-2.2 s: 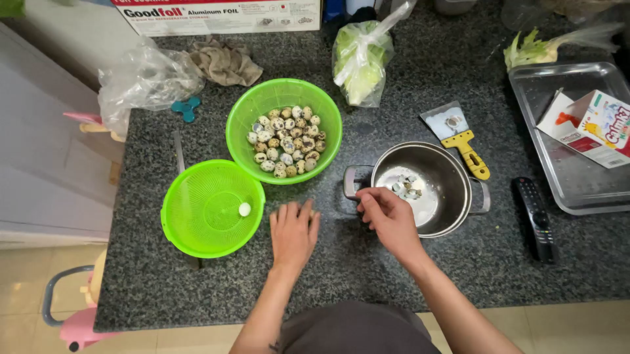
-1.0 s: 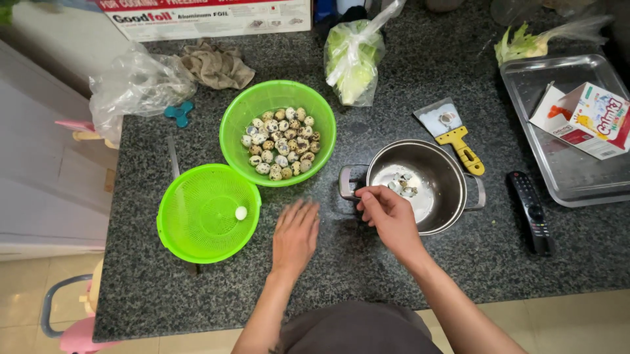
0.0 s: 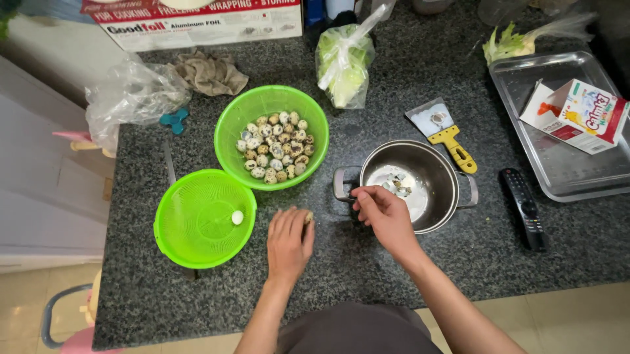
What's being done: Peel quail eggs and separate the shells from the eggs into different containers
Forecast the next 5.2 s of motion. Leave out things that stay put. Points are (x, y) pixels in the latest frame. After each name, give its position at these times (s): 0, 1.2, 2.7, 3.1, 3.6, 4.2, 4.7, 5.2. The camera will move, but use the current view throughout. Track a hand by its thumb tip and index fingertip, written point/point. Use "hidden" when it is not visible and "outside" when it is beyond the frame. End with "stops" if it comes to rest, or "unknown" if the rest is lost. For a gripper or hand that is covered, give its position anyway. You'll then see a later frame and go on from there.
quail egg: (309, 216) (421, 172) (425, 175) (431, 173) (425, 177) (428, 179) (420, 174) (435, 197)
left hand: (313, 222)/(308, 210) (417, 172)/(421, 154) (424, 172)/(420, 173) (439, 172)/(435, 169) (425, 175)/(422, 179) (429, 173)/(427, 173) (420, 165)/(417, 171) (435, 171)/(435, 168)
right hand: (362, 194)/(354, 193) (431, 163)/(411, 162) (421, 161)/(408, 172) (430, 158)/(415, 170) (422, 165)/(414, 173) (424, 170)/(413, 170) (429, 172)/(416, 163) (433, 165)/(417, 170)

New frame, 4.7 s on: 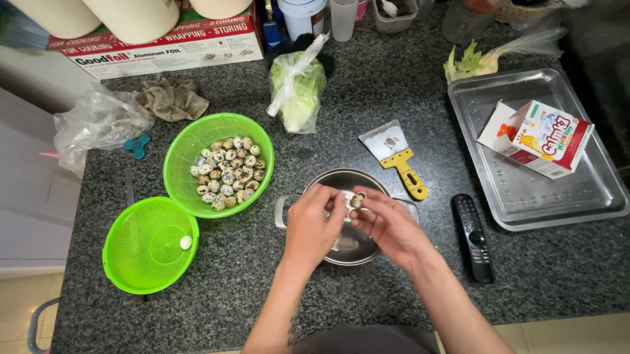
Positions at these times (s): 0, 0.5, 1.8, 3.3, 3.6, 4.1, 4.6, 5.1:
quail egg: (356, 202) (375, 224) (362, 206) (364, 202) (372, 195) (364, 205) (366, 208) (364, 214)
left hand: (342, 197)/(341, 203) (353, 205)/(356, 201) (358, 209)/(357, 208) (340, 205)/(336, 205) (340, 204)/(338, 207) (351, 206)/(355, 199) (367, 212)/(367, 209) (359, 210)/(358, 210)
right hand: (363, 200)/(355, 190) (373, 191)/(359, 195) (367, 197)/(357, 197) (374, 204)/(367, 192) (382, 195)/(374, 186) (372, 201)/(362, 192) (372, 201)/(359, 200) (366, 203)/(359, 201)

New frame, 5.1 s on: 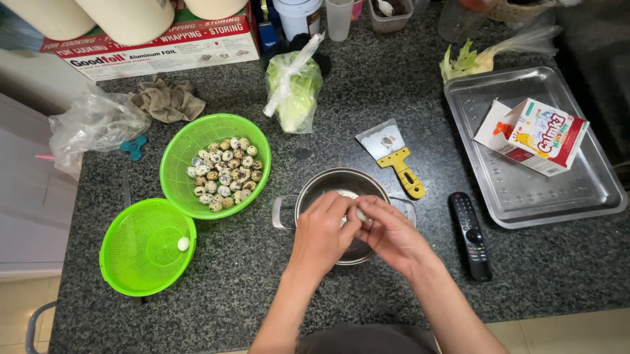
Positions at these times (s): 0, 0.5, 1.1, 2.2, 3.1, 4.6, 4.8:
left hand: (356, 208)/(355, 208) (343, 199)/(340, 205) (353, 207)/(350, 210) (331, 196)/(329, 201) (333, 191)/(332, 197) (355, 208)/(355, 207) (357, 210)/(356, 207)
right hand: (363, 202)/(356, 200) (366, 202)/(358, 193) (364, 204)/(357, 196) (370, 202)/(363, 192) (372, 198)/(360, 185) (365, 202)/(356, 202) (365, 201)/(356, 204)

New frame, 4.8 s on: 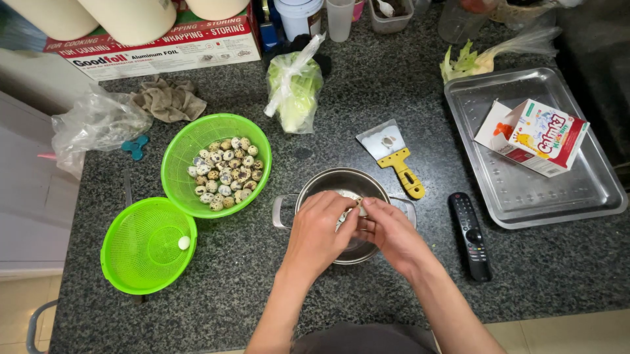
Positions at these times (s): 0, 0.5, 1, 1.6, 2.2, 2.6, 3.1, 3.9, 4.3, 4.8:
quail egg: (360, 208) (359, 213) (357, 214) (362, 212) (362, 213) (360, 215) (360, 215) (358, 219) (361, 211) (356, 221)
steel pot with two handles: (344, 215) (344, 215) (344, 215) (344, 215) (344, 215) (344, 215) (344, 215) (344, 215) (344, 215) (329, 225)
left hand: (357, 210)/(356, 207) (349, 205)/(346, 209) (342, 202)/(340, 204) (330, 195)/(332, 200) (359, 212)/(356, 211) (353, 209)/(351, 213) (346, 205)/(344, 209) (325, 200)/(324, 202) (331, 228)/(334, 216) (315, 249)/(317, 240)

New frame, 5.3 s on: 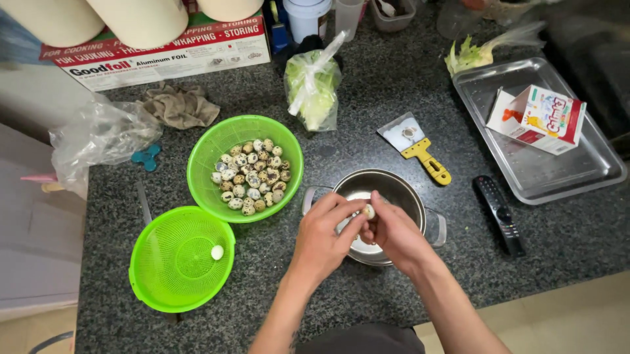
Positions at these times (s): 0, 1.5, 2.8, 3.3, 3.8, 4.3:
left hand: (367, 214)/(370, 206) (370, 208)/(372, 206) (374, 214)/(365, 217) (365, 203)/(362, 206) (358, 199)/(357, 202) (356, 197)/(355, 198)
right hand: (373, 193)/(357, 210) (378, 201)/(366, 198) (372, 207)/(369, 205) (374, 205)/(366, 202) (376, 205)/(366, 204) (375, 206)/(365, 207)

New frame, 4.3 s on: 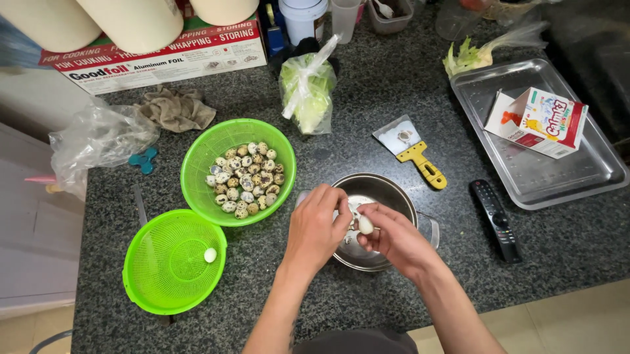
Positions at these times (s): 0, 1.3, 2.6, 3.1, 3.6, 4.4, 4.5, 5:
quail egg: (365, 225) (374, 214) (375, 208) (370, 211) (373, 211) (366, 220) stops
left hand: (345, 202)/(345, 203) (338, 201)/(336, 204) (356, 213)/(355, 209) (363, 214)/(364, 213) (356, 214)/(353, 217) (358, 216)/(359, 216) (358, 216)/(356, 218) (356, 210)/(348, 222)
right hand: (367, 211)/(358, 212) (382, 203)/(362, 205) (379, 214)/(370, 195) (374, 217)/(367, 197) (381, 211)/(374, 197) (367, 219)/(364, 206) (367, 219)/(364, 207) (375, 212)/(364, 201)

